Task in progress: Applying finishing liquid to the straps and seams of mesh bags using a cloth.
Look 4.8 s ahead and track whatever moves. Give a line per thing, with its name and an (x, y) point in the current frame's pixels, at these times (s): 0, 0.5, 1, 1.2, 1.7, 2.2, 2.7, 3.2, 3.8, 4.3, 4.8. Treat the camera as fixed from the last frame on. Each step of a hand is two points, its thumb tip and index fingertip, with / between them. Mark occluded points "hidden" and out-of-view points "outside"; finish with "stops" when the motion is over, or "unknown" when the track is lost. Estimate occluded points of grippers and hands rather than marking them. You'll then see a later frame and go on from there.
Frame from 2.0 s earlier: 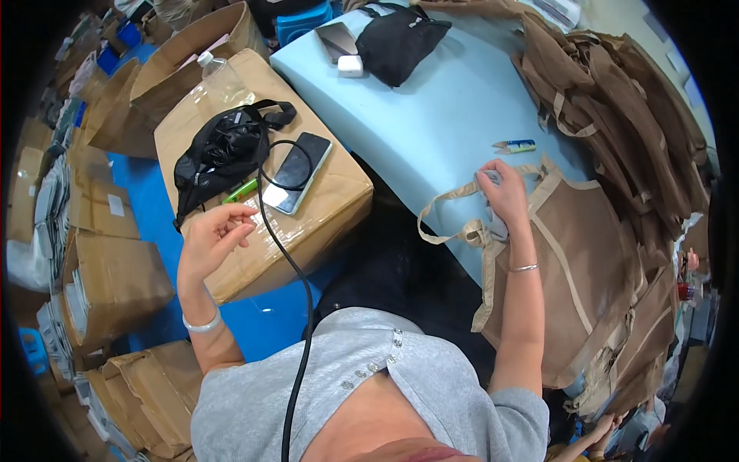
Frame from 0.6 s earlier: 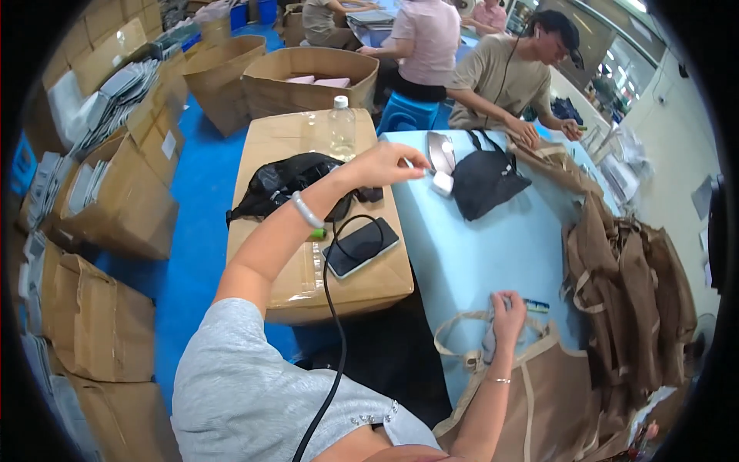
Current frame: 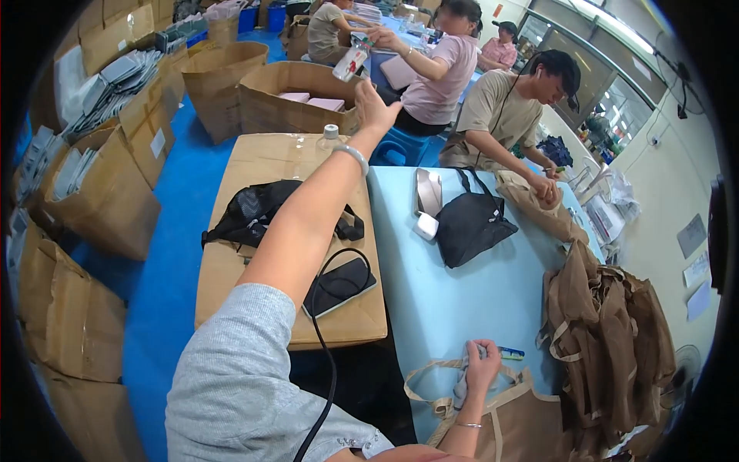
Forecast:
clear plastic bottle with red, white and green label: (352, 61) (367, 95) (367, 123) (426, 166) (459, 299) (460, 293) (458, 285) (458, 285) (280, 134) (267, 141) (301, 148)
gray cloth: (463, 381) (462, 389) (461, 371) (465, 378) (473, 378) (457, 373) (451, 369) (462, 373) (491, 392) (488, 406) (476, 395)
left hand: (401, 103)/(367, 75) (384, 115)/(346, 90) (382, 106)/(350, 85) (451, 134)/(440, 120) (449, 318)/(484, 300) (450, 311)/(487, 309) (450, 303)/(487, 305) (450, 309)/(484, 299) (302, 133)/(279, 107) (273, 140)/(251, 123) (230, 407)/(232, 390)
right hand: (470, 343)/(476, 345) (472, 347)/(476, 348) (469, 335)/(473, 337) (476, 339)/(479, 341) (501, 342)/(500, 340) (490, 340)/(491, 335) (484, 337)/(484, 329) (492, 339)/(485, 328) (523, 359)/(512, 361) (521, 374)/(518, 364) (498, 361)/(498, 355)

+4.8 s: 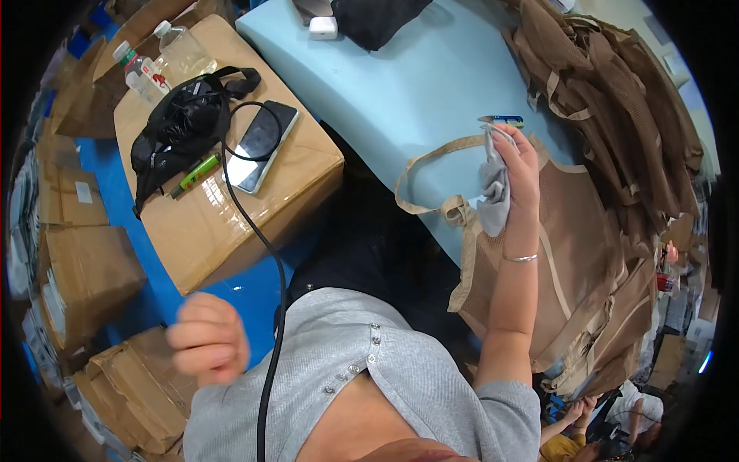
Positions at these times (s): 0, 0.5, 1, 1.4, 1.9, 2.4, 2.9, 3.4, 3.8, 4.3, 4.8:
clear plastic bottle with red, white and green label: (143, 74) (143, 74) (143, 74) (165, 65) (153, 52) (161, 64) (162, 12) outside (284, 12) stops
gray cloth: (494, 187) (488, 184) (472, 184) (481, 183) (493, 188) (487, 183) (480, 187) (473, 185) (470, 184) (468, 178) (476, 194)
left hand: (216, 354)/(214, 332) (418, 175)/(412, 155) (358, 292)/(372, 261) (168, 56)/(155, 59) (169, 52)/(148, 52) (183, 73)/(162, 56) (188, 26)/outside (312, 12)/outside (248, 17)/(225, 4) (335, 286)/(339, 289) (428, 173)/(431, 165)
right hand: (499, 136)/(497, 130) (477, 133)/(477, 129) (467, 136)/(469, 135) (477, 136)/(480, 135) (489, 142)/(492, 141) (485, 139)/(487, 139) (476, 138)/(478, 139) (469, 136)/(470, 136) (466, 134)/(467, 134) (463, 129)/(463, 128) (470, 148)/(474, 145)

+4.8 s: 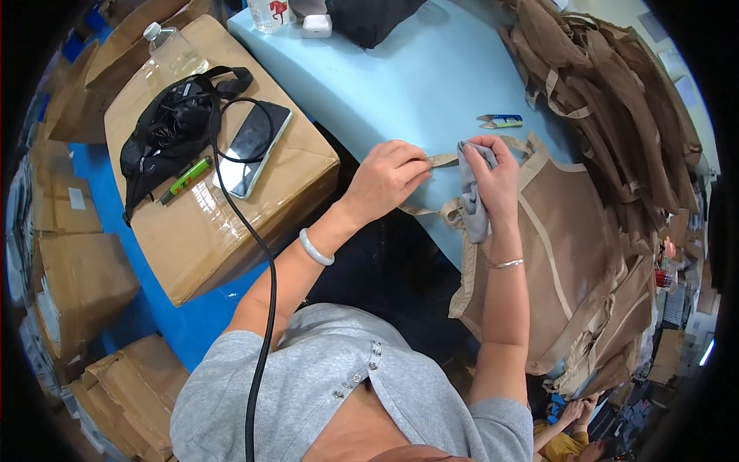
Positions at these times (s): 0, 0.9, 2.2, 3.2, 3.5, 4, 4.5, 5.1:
gray cloth: (472, 194) (460, 207) (460, 197) (456, 201) (456, 201) (463, 199) (466, 194) (454, 197)
left hand: (422, 174)/(425, 166) (423, 165)/(419, 162) (420, 151)/(416, 148) (421, 154)/(416, 151) (421, 155)/(415, 154) (422, 155)/(417, 152) (421, 153)/(417, 151) (419, 149)/(415, 148)
right hand: (465, 147)/(469, 143) (443, 163)/(448, 156) (446, 144)/(451, 141) (441, 148)/(447, 144) (438, 149)/(444, 144) (441, 148)/(447, 145) (445, 145)/(451, 140) (439, 148)/(445, 145)

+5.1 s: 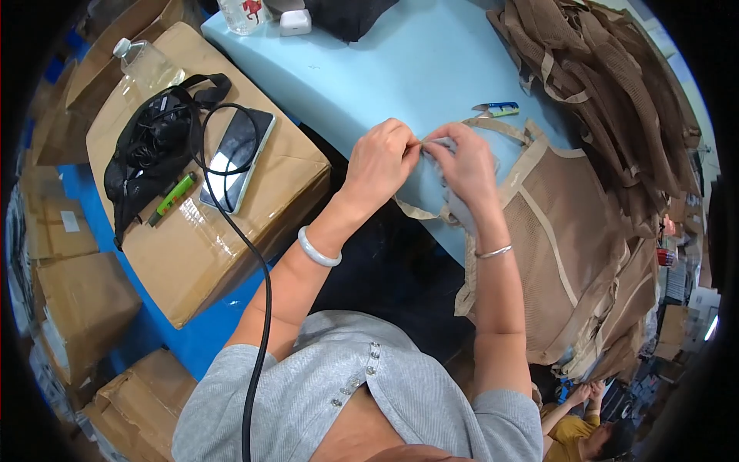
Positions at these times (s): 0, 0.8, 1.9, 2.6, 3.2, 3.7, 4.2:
gray cloth: (454, 191) (459, 194) (461, 196) (462, 195) (468, 190) (472, 186) (478, 167)
right hand: (434, 140)/(440, 136) (434, 137)/(440, 134) (437, 137)/(441, 132) (436, 138)/(440, 134) (442, 134)/(448, 128) (449, 131)/(455, 128) (465, 118)/(469, 116)

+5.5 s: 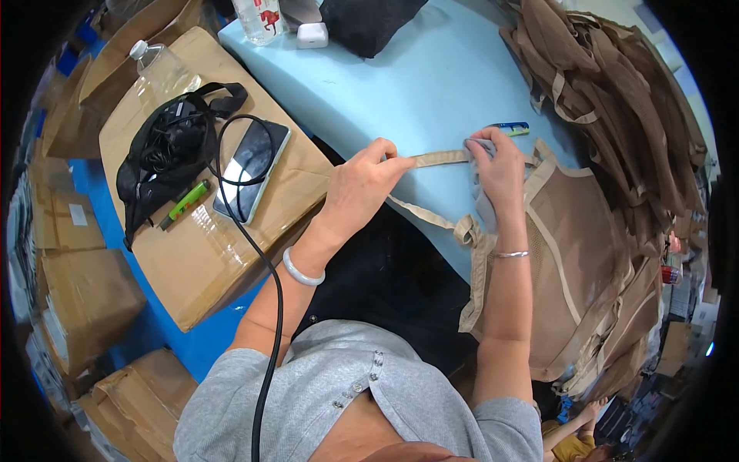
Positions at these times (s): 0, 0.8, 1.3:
gray cloth: (483, 194) (456, 197) (437, 184)
right hand: (470, 141)/(475, 137) (422, 152)/(429, 149) (426, 150)/(432, 145)

